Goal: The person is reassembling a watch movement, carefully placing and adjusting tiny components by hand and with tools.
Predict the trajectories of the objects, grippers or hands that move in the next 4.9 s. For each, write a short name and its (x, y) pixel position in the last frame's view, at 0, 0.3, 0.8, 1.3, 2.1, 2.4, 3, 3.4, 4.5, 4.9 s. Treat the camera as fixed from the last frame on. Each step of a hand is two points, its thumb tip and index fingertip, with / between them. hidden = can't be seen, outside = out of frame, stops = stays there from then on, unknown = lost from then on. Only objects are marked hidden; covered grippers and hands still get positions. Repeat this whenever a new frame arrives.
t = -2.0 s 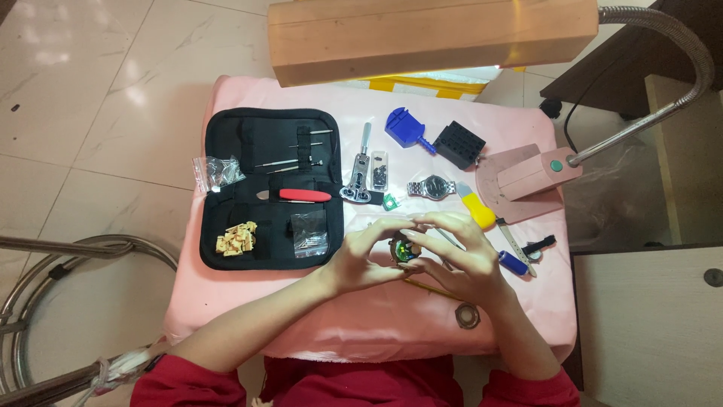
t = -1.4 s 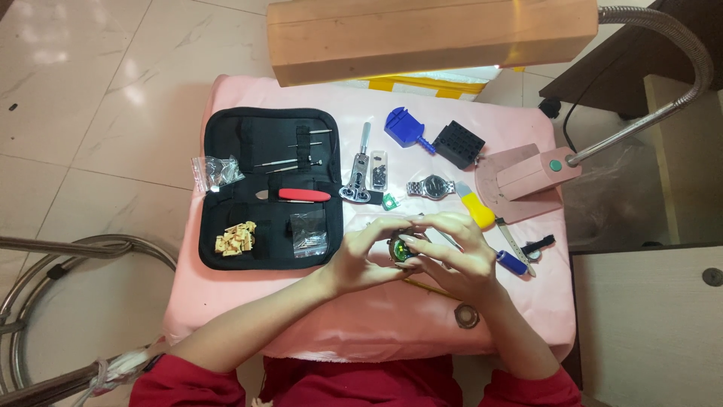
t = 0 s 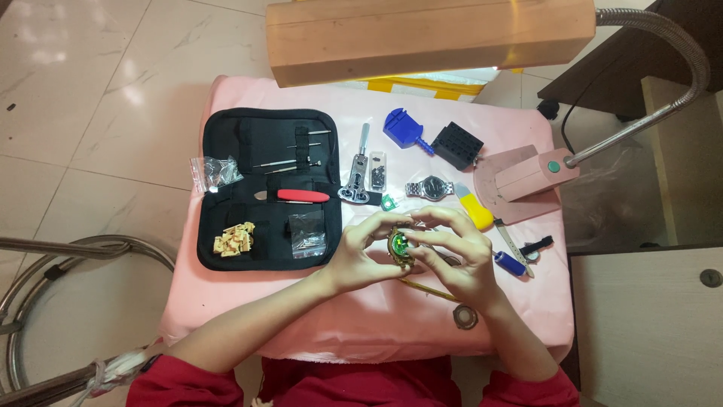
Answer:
open gold watch case with green movement: (401, 245) (402, 247) (401, 249) (401, 249) (404, 255) (403, 257) (395, 255) (386, 215) (395, 212) (394, 214)
left hand: (412, 265)/(413, 219) (415, 270)/(415, 217) (414, 273)/(413, 223) (413, 274)/(413, 222) (416, 277)/(420, 224) (418, 279)/(422, 227) (417, 270)/(409, 222) (400, 227)/(386, 193) (398, 220)/(395, 192) (396, 218)/(393, 196)
right hand: (411, 248)/(407, 234) (417, 242)/(406, 234) (411, 254)/(407, 237) (411, 254)/(408, 236) (422, 244)/(413, 237) (434, 240)/(424, 229) (426, 262)/(422, 217) (388, 247)/(413, 192) (405, 218)/(407, 197) (402, 222)/(403, 201)

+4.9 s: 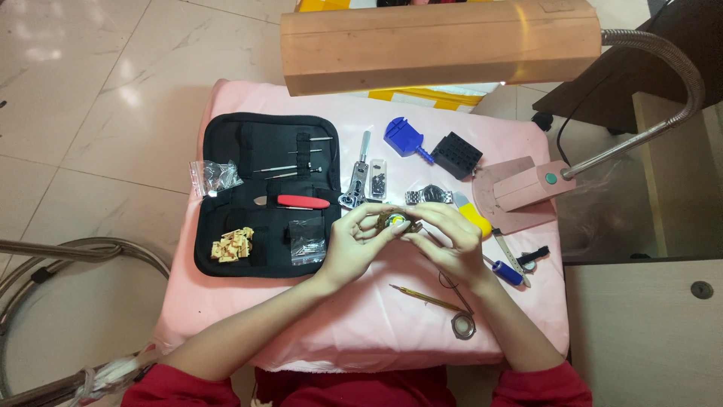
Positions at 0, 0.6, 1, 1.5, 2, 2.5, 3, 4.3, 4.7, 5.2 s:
left hand: (399, 226)/(396, 204) (402, 232)/(398, 208) (403, 236)/(399, 210) stops
right hand: (405, 231)/(407, 210) (410, 241)/(425, 202) (412, 242)/(423, 207) (402, 243)/(411, 216) (405, 240)/(411, 216) (406, 243)/(416, 217) (406, 243)/(418, 224) (408, 246)/(425, 211) (402, 245)/(401, 223) (403, 239)/(400, 223)

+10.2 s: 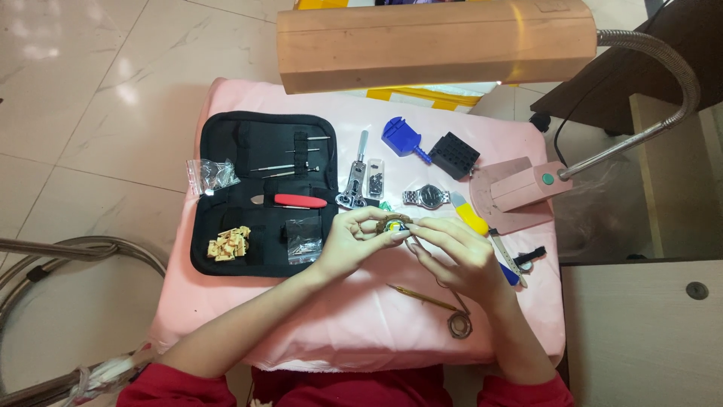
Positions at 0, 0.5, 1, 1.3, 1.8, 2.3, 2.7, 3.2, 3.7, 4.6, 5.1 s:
left hand: (401, 236)/(400, 215) (403, 238)/(403, 216) (408, 244)/(409, 216) (402, 244)/(394, 212) (399, 238)/(391, 217) (396, 231)/(391, 211) (396, 227)/(399, 206) (392, 220)/(398, 209) (393, 226)/(399, 211) stops
right hand: (408, 243)/(408, 231) (424, 239)/(421, 221) (414, 235)/(411, 214) (411, 232)/(405, 214) (414, 232)/(410, 202) (414, 230)/(403, 213) (412, 242)/(412, 217) (410, 241)/(408, 224) (411, 242)/(407, 230) stops

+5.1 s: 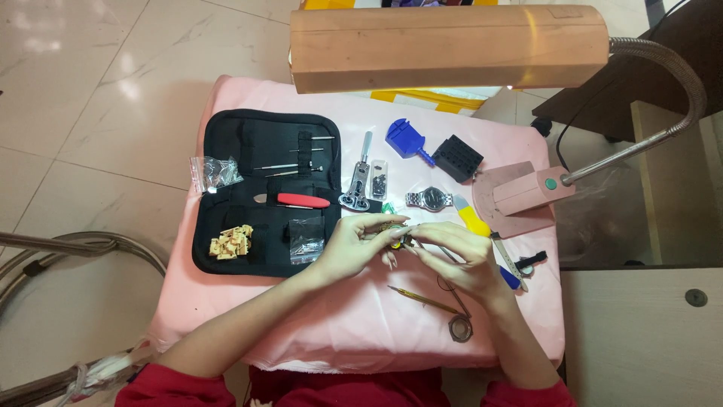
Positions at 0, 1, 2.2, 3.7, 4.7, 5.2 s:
left hand: (398, 232)/(404, 215) (399, 229)/(405, 213) (402, 230)/(408, 214) (402, 231)/(407, 213) (386, 211)/(406, 206) (385, 210)/(407, 205)

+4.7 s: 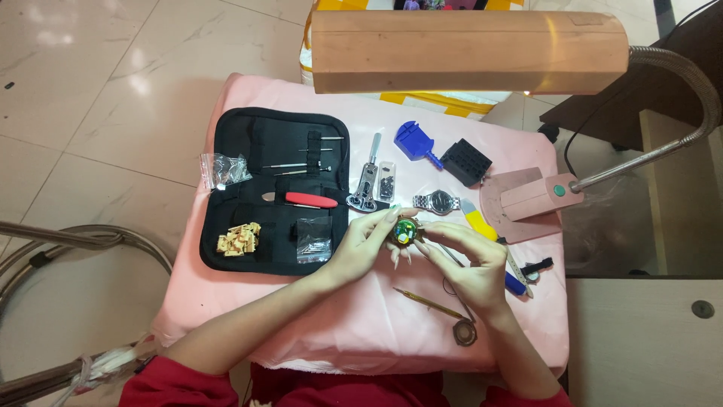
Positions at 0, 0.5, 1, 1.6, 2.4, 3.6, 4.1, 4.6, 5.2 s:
left hand: (396, 213)/(416, 208) (395, 211)/(416, 208) (396, 213)/(416, 209) (400, 218)/(417, 211) (400, 218)/(418, 211) (410, 239)/(403, 206) (411, 250)/(406, 220) (414, 256)/(419, 208) (417, 257)/(428, 210)

